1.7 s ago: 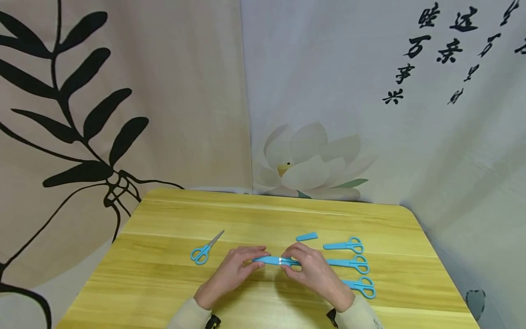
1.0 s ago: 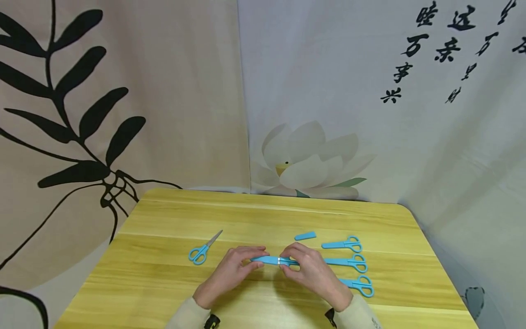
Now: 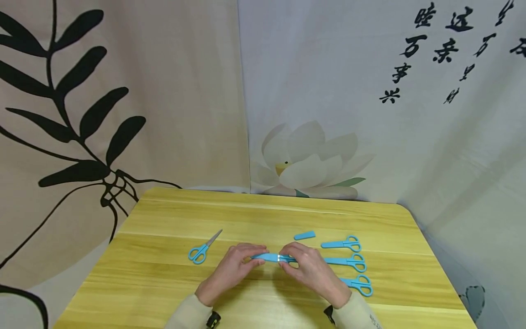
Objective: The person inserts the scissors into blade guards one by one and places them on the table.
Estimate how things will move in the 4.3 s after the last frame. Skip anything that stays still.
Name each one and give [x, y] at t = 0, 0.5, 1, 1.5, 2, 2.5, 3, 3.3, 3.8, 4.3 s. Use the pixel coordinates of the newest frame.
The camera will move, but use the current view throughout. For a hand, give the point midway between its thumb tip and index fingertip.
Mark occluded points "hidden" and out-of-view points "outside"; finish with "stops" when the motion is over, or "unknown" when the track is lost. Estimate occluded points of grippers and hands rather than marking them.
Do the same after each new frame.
blue-handled scissors: [284, 259] [283, 256] [281, 256] [281, 257] [284, 259] [296, 259] [342, 249] [360, 247] [381, 248] [387, 249]
blue blade guard: [265, 257] [266, 254] [267, 255] [267, 256] [268, 258] [280, 258] [325, 247] [344, 243] [366, 245] [373, 247]
left hand: [262, 256] [262, 256] [262, 256] [262, 258] [266, 260] [270, 257] [250, 249] [243, 248] [237, 248] [236, 247]
right hand: [275, 260] [276, 257] [274, 258] [273, 258] [274, 260] [290, 260] [333, 249] [352, 247] [373, 247] [380, 249]

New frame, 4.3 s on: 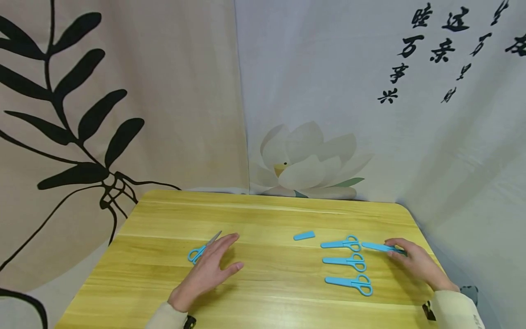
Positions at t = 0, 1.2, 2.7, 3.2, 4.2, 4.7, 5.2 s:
left hand: [236, 248] [253, 247] [202, 242] [206, 251] [158, 250] [150, 251] [156, 249]
right hand: [379, 248] [379, 248] [332, 252] [316, 251] [215, 241] [205, 247] [205, 248]

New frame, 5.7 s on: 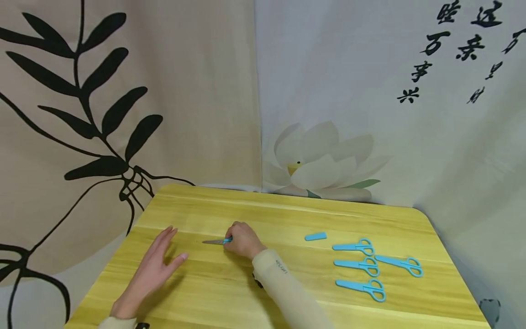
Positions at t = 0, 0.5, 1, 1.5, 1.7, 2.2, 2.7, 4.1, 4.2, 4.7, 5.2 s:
blue-handled scissors: [225, 241] [253, 237] [293, 233] [330, 236] [343, 241] [361, 247] [364, 247] [356, 249] [354, 249] [343, 249] [339, 247]
left hand: [176, 241] [198, 236] [237, 231] [279, 228] [292, 228] [315, 233] [317, 232] [311, 233] [311, 234] [306, 235] [304, 237]
right hand: [222, 244] [248, 238] [286, 236] [323, 238] [336, 242] [353, 247] [358, 248] [349, 250] [348, 251] [337, 251] [334, 250]

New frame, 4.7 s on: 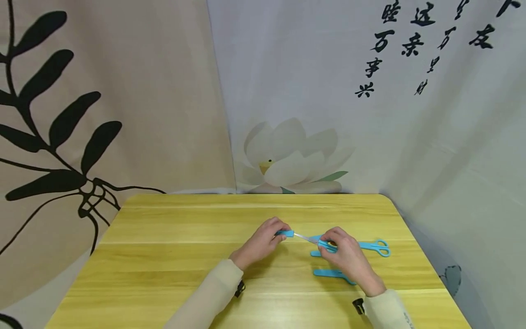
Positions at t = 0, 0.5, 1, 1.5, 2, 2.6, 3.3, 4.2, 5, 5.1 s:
blue-handled scissors: [320, 243] [316, 242] [312, 242] [306, 242] [303, 242] [297, 241] [295, 243] [289, 244] stops
blue blade guard: [285, 233] [283, 234] [280, 236] [276, 238] [274, 239] [272, 239] [275, 241] [270, 242] stops
left hand: [283, 235] [282, 236] [279, 238] [275, 240] [273, 240] [270, 240] [272, 242] [268, 243] stops
right hand: [314, 246] [311, 245] [307, 245] [301, 244] [297, 245] [291, 243] [289, 244] [282, 246] [278, 245] [277, 245]

